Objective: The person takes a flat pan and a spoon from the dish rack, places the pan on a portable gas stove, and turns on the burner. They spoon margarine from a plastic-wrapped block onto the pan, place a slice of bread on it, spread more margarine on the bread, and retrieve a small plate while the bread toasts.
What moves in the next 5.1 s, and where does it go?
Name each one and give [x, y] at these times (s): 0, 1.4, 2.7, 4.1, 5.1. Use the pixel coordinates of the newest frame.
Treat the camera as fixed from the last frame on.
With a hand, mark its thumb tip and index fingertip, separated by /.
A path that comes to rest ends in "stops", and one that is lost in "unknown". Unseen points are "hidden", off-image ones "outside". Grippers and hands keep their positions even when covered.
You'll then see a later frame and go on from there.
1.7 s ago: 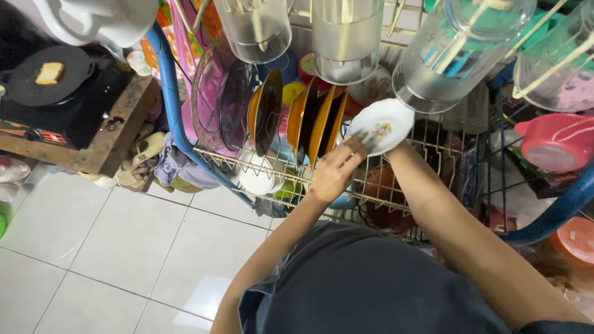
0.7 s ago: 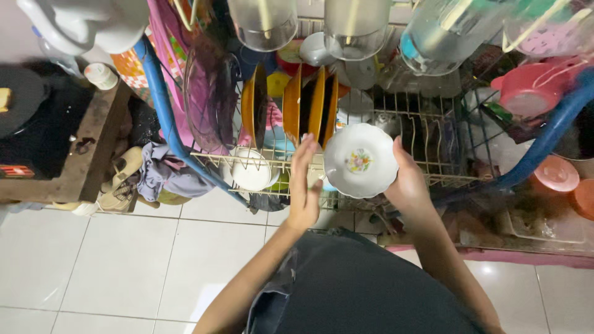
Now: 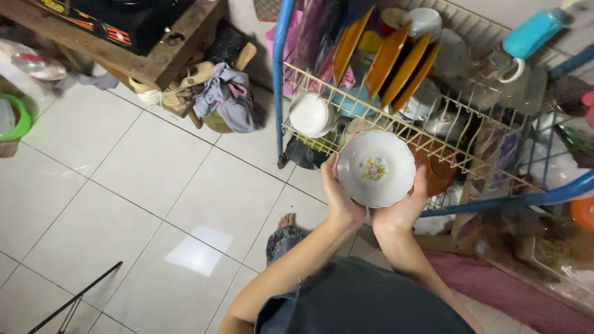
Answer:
small white floral dish: [376, 169] [13, 40] outside outside outside
metal spoon: hidden outside [101, 14] outside [145, 9]
toasted bread slice: outside outside outside outside [146, 4]
left hand: [326, 160]/[347, 148] outside outside outside outside
right hand: [424, 167]/[394, 146] [43, 18]/[30, 23] [106, 36]/[126, 44] [151, 13]/[156, 18] [161, 19]/[166, 22]

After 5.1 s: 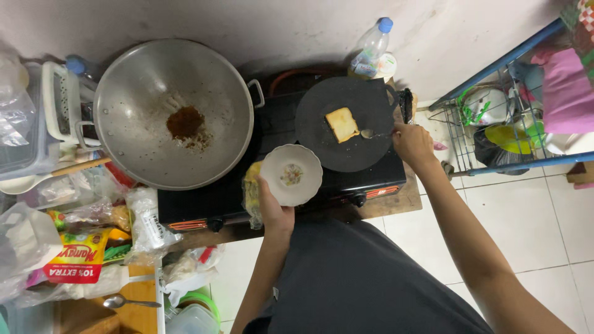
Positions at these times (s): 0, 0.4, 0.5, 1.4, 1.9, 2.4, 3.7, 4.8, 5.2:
small white floral dish: [291, 174] [289, 176] [288, 176] [328, 155] [342, 152] [321, 164] [287, 148] [257, 221] [263, 215]
metal spoon: [377, 135] [371, 130] [367, 131] [353, 126] [357, 122] [349, 129] [335, 130] [272, 182] [272, 180]
toasted bread slice: [342, 124] [339, 124] [336, 125] [327, 120] [328, 117] [328, 129] [327, 127] [332, 123] [332, 123]
left hand: [256, 178]/[273, 164] [253, 180]/[270, 165] [253, 181]/[270, 165] [321, 128]/[327, 128] [338, 123]/[348, 134] [314, 135]/[323, 139] [252, 140]/[273, 138] [239, 199]/[252, 194] [246, 189]/[262, 189]
right hand: [396, 133]/[392, 132] [395, 130]/[389, 130] [393, 129]/[387, 129] [366, 125]/[367, 127] [372, 122]/[370, 124] [367, 129]/[369, 129] [350, 143]/[347, 137] [293, 184]/[283, 179] [290, 180]/[280, 175]

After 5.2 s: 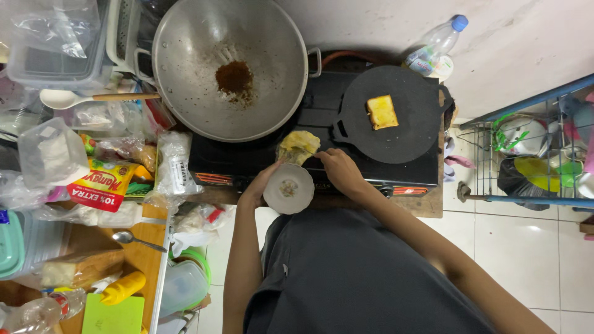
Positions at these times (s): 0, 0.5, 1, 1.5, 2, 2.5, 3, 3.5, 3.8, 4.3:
small white floral dish: [289, 188] [291, 184] [293, 182] [292, 182] [351, 148] [385, 144] [393, 139] [314, 163] [282, 199] [296, 183]
metal spoon: [311, 155] [389, 117] [387, 115] [396, 116] [414, 129] [405, 125] [420, 112] [405, 106] [325, 147] [307, 152]
toasted bread slice: [381, 112] [381, 112] [381, 113] [383, 111] [384, 112] [380, 107] [401, 100] [386, 112] stops
left hand: [279, 159]/[292, 163] [278, 157]/[293, 156] [280, 155]/[294, 154] [280, 156]/[293, 155] [352, 117]/[360, 124] [393, 113]/[398, 127] [396, 106]/[407, 120] [304, 133]/[315, 135] [271, 172]/[283, 171] [286, 154]/[300, 162]
right hand: [325, 160]/[317, 153] [397, 125]/[395, 121] [399, 124]/[397, 120] [406, 125]/[404, 122] [431, 132]/[431, 132] [414, 125]/[412, 123] [439, 115]/[435, 117] [425, 113]/[418, 108] [355, 155]/[346, 147] [324, 162]/[316, 151]

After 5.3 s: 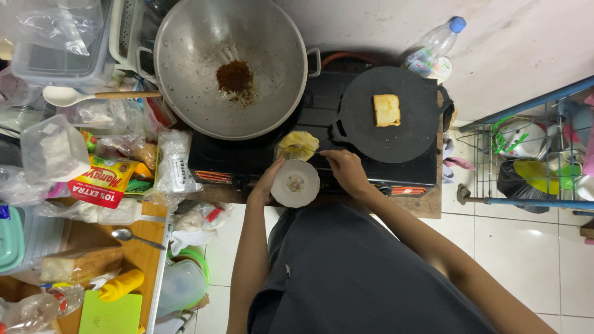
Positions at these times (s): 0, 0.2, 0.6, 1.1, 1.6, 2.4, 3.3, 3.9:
small white floral dish: [295, 184] [300, 187] [302, 186] [302, 186] [304, 192] [370, 160] [384, 152] [382, 154]
metal spoon: [314, 153] [316, 156] [321, 155] [319, 153] [342, 138] [397, 125] [399, 122] [399, 118]
left hand: [284, 157]/[288, 152] [290, 160]/[291, 155] [293, 159]/[291, 153] [292, 159]/[290, 152] [299, 160]/[302, 150] [374, 131]/[376, 128] [394, 123]/[386, 116] [393, 126]/[381, 118]
right hand: [328, 157]/[323, 151] [330, 160]/[325, 154] [336, 160]/[331, 155] [334, 155]/[328, 152] [371, 151]/[364, 146] [411, 144]/[408, 133] [414, 145]/[413, 133] [424, 144]/[419, 129]

